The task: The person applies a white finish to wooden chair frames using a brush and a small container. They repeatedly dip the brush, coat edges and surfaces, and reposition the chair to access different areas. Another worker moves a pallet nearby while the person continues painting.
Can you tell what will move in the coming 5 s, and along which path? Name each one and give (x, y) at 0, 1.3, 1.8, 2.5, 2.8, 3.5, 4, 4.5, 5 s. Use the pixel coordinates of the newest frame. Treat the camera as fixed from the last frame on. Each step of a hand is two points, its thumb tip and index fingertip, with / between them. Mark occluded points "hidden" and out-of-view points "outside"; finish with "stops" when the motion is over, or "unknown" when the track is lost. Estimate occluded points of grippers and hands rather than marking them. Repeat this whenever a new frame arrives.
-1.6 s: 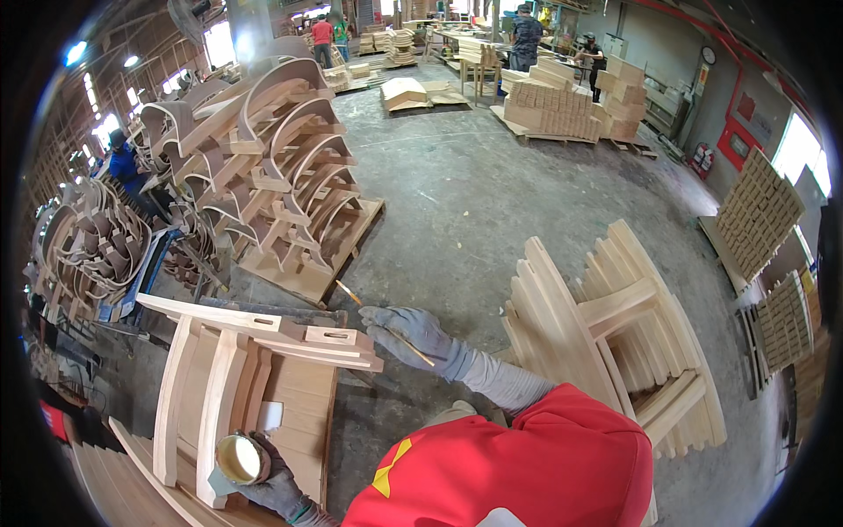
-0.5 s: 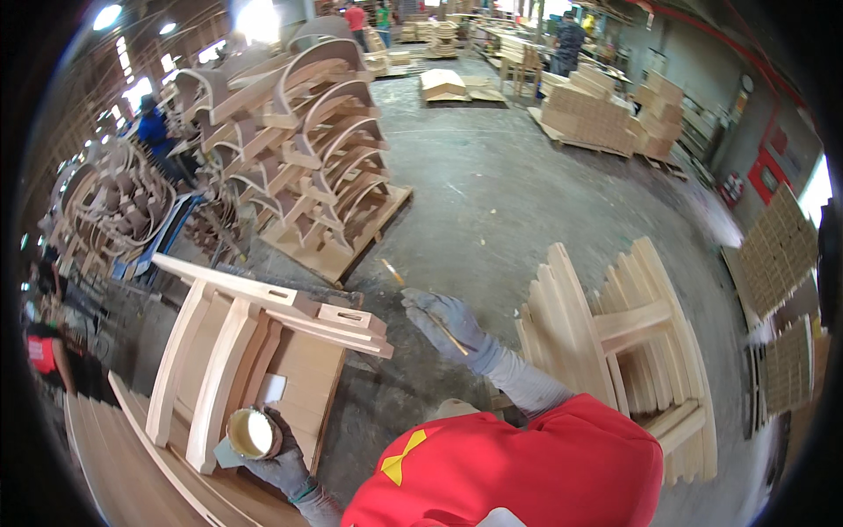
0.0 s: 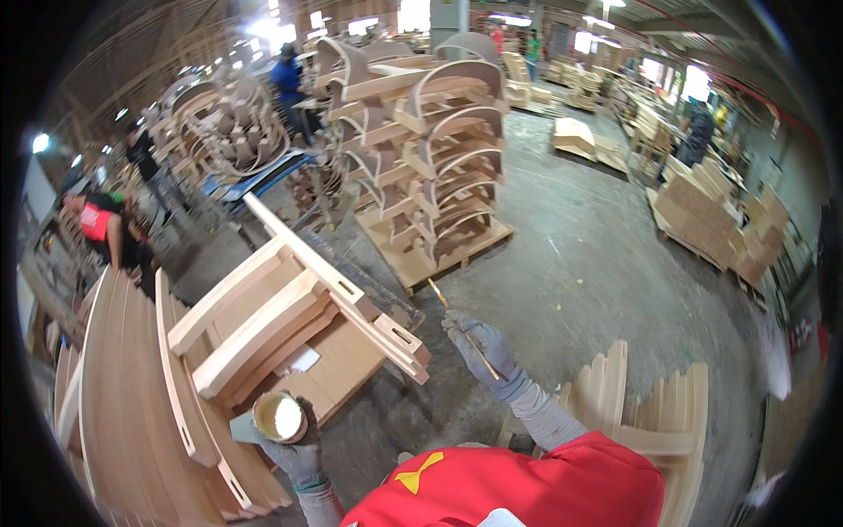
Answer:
small cup of white finish: (279, 418) (383, 466) (349, 502) (339, 491) (340, 487) (349, 488) (348, 494) (347, 498) (350, 491)
thin wooden-handled brush: (464, 329) (441, 391) hidden hidden hidden hidden hidden hidden hidden
flat gray-green scraper sheet: (245, 427) (328, 464) (314, 520) (303, 513) (305, 508) (316, 511) (314, 515) (316, 518) (316, 510)
left hand: (253, 423)/(261, 399) (339, 477)/(362, 447) (331, 519)/(326, 488) (317, 506)/(314, 478) (317, 501)/(314, 473) (325, 505)/(324, 480) (327, 508)/(326, 482) (324, 514)/(325, 487) (327, 504)/(329, 477)
right hand: (451, 335)/(450, 317) (470, 400)/(458, 398) (457, 357)/(447, 339) (403, 358)/(406, 343) (398, 359)/(401, 344) (399, 363)/(404, 352) (398, 365)/(400, 354) (393, 373)/(394, 361) (397, 367)/(399, 355)

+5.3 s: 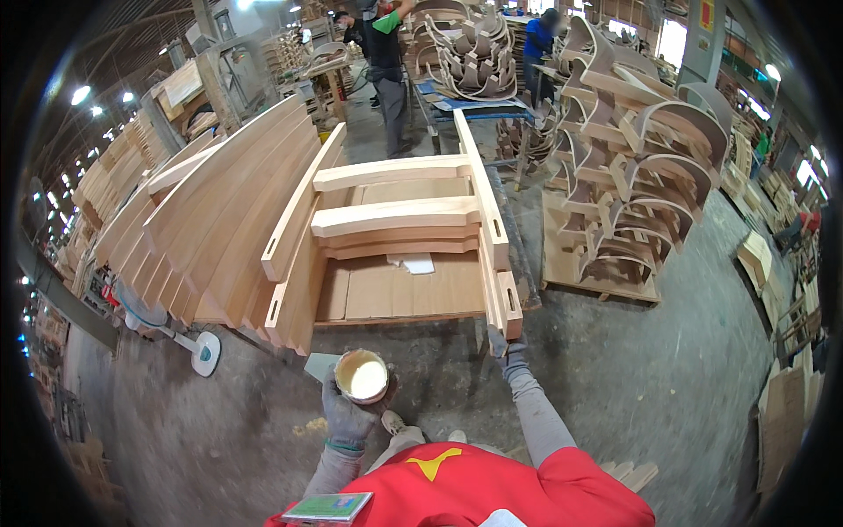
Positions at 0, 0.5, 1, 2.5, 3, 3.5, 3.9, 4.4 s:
small cup of white finish: (362, 377) (362, 376) (363, 375) (358, 383) (357, 384) (352, 388) stops
left hand: (336, 370)/(355, 355) (332, 371)/(357, 353) (334, 370)/(355, 353) (329, 377)/(354, 360) (332, 377)/(355, 361) (325, 379)/(348, 365) stops

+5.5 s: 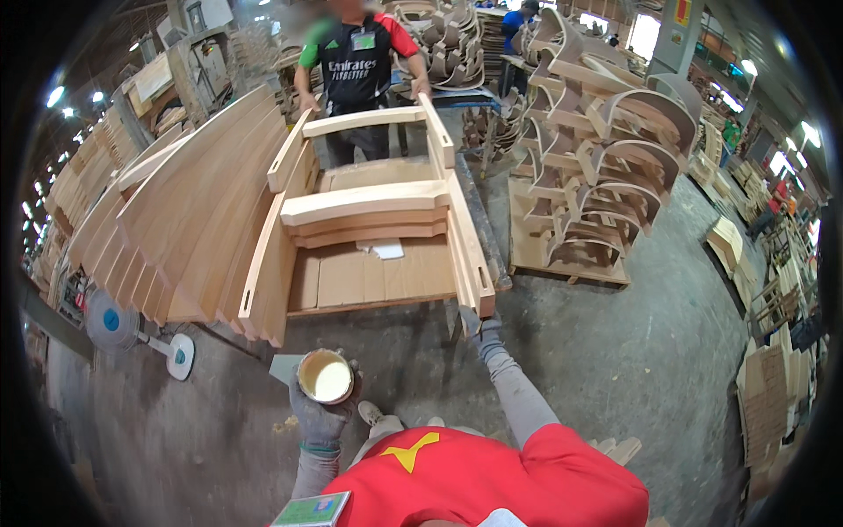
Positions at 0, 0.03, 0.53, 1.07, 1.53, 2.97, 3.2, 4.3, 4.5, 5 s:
small cup of white finish: (325, 377) (325, 379) (266, 371) (231, 338) (230, 344) (213, 380) (191, 404) (195, 432) (198, 439) (196, 439)
thin wooden-handled brush: hidden hidden hidden (509, 314) (510, 318) (367, 268) (276, 327) (271, 276) (270, 290) (268, 288)
flat gray-green scraper sheet: (285, 368) (283, 370) (229, 375) (203, 342) (200, 346) (185, 393) (166, 417) (173, 446) (176, 454) (178, 457)
H-shaped wooden chair frame: (365, 199) (365, 199) (365, 199) (357, 201) (355, 200) (355, 178) (355, 178) (355, 178) (350, 182) (331, 187)
left hand: (295, 371)/(320, 353) (294, 373)/(318, 355) (240, 372)/(260, 348) (218, 335)/(221, 315) (211, 341)/(224, 320) (192, 391)/(212, 360) (174, 419)/(184, 386) (185, 438)/(184, 421) (188, 446)/(189, 428) (194, 438)/(188, 432)
right hand: (462, 307)/(472, 298) (459, 308)/(469, 299) (469, 306)/(480, 297) (483, 315)/(495, 298) (490, 312)/(495, 305) (376, 255)/(367, 254) (272, 295)/(272, 309) (267, 288)/(253, 278) (269, 305)/(260, 295) (268, 297)/(262, 293)

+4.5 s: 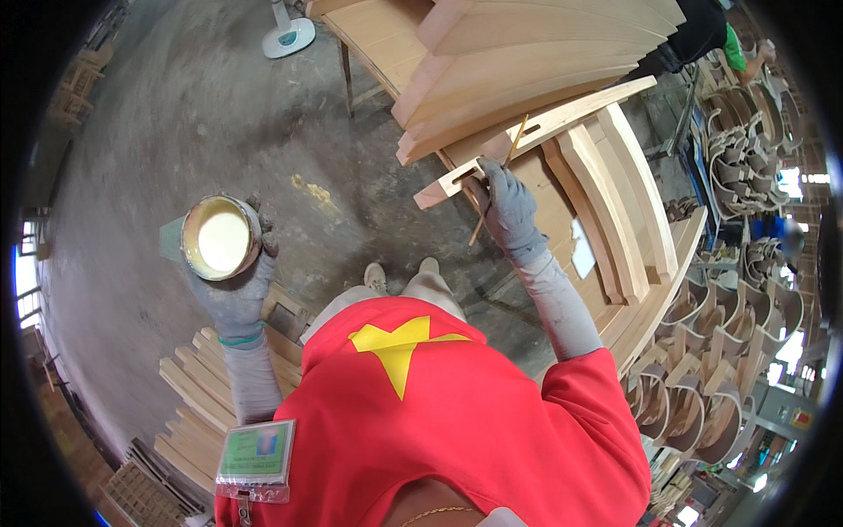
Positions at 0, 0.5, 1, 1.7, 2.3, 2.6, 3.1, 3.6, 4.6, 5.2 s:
small cup of white finish: (221, 238) (218, 241) (232, 239) (229, 253) (283, 219) (326, 212) (329, 202) (332, 180) (283, 208) (277, 210)
thin wooden-handled brush: (499, 178) (497, 167) (479, 160) (529, 163) (538, 203) (463, 245) (451, 248) (430, 236) (512, 154) (511, 154)
flat gray-green scraper sheet: (171, 240) (171, 247) (182, 241) (182, 260) (213, 209) (242, 187) (230, 190) (232, 192) (221, 219) (216, 222)
left hand: (199, 246)/(221, 207) (218, 247)/(214, 211) (212, 247)/(229, 205) (226, 258)/(225, 223) (223, 217)/(269, 182) (264, 190)/(307, 165) (256, 202)/(295, 161) (246, 198)/(289, 147) (234, 215)/(262, 184) unknown
right hand: (476, 183)/(484, 163) (484, 170)/(484, 158) (476, 167)/(475, 156) (511, 168)/(511, 156) (524, 203)/(524, 186) (482, 255)/(491, 223) (466, 259)/(485, 240) (455, 248)/(468, 229) (502, 149)/(500, 147) (499, 149)/(498, 147)

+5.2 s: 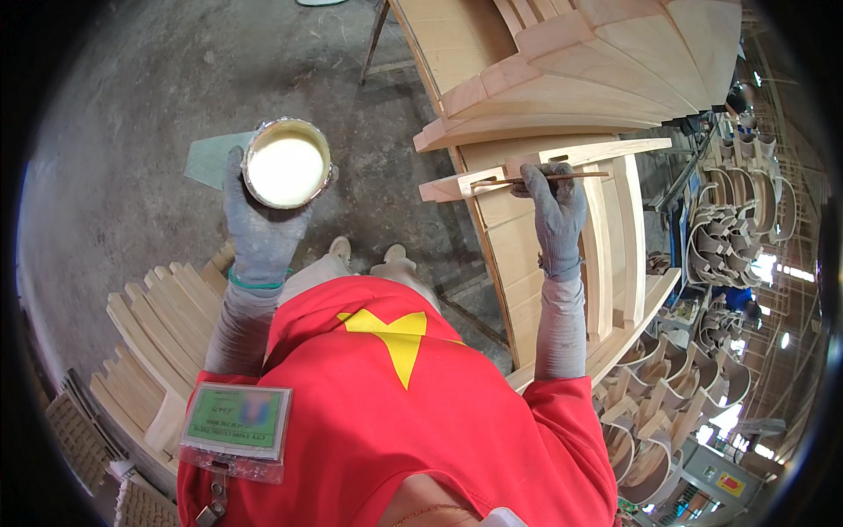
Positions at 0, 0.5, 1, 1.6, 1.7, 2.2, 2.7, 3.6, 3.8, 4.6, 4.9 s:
small cup of white finish: (286, 164) (280, 165) (278, 170) (275, 167) (273, 170) (384, 205) (559, 385) (552, 413) (538, 397) (477, 390) (477, 392)
thin wooden-handled brush: (541, 179) (532, 176) (525, 179) (524, 174) (533, 177) (604, 248) (588, 449) (548, 485) (561, 459) (567, 420) (572, 422)
flat gray-green scraper sheet: (213, 160) (207, 161) (203, 168) (202, 160) (198, 165) (295, 156) (539, 337) (521, 395) (511, 374) (455, 392) (458, 394)
right hand: (532, 171)/(530, 168) (522, 173)/(526, 169) (507, 179)/(511, 173) (509, 172)/(511, 168) (524, 174)/(525, 168) (604, 248)/(611, 238) (593, 457)/(603, 456) (546, 489)/(554, 486) (570, 471)/(572, 465) (567, 419)/(562, 413) (573, 420)/(569, 414)

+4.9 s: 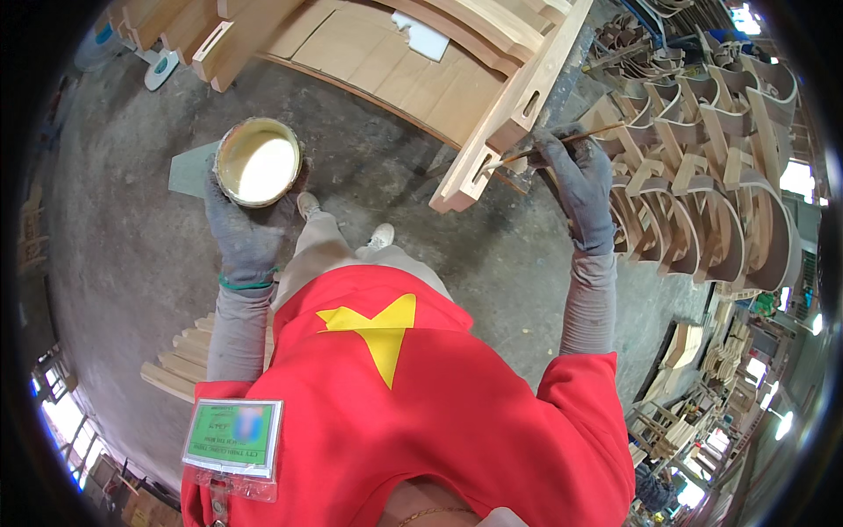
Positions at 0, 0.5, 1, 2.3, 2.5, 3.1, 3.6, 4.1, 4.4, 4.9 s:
small cup of white finish: (258, 162) (253, 161) (250, 159) (222, 156) (224, 150) (208, 186) (222, 177) (224, 180) (246, 183) (315, 177)
thin wooden-handled brush: (553, 146) (535, 148) (523, 158) (511, 130) (495, 140) hidden hidden hidden (539, 186) (571, 187)
flat gray-green scraper sheet: (192, 169) (189, 168) (186, 169) (169, 166) (169, 160) (147, 207) (160, 194) (161, 194) (175, 189) (235, 159)
left hand: (288, 179)/(249, 133) (296, 173)/(246, 132) (289, 171)/(247, 129) (199, 145)/(220, 113) (199, 147)/(216, 114) (233, 201)/(200, 147) (180, 181)/(206, 140) (241, 193)/(208, 147) (238, 185)/(246, 142) (262, 168)/(305, 136)
right hand: (547, 140)/(539, 138) (522, 146)/(516, 151) (500, 165)/(506, 158) (498, 142)/(504, 134) (492, 142)/(494, 136) (516, 160)/(523, 155) (519, 156)/(522, 151) (529, 198)/(528, 192) (536, 199)/(529, 182) (563, 186)/(563, 175)

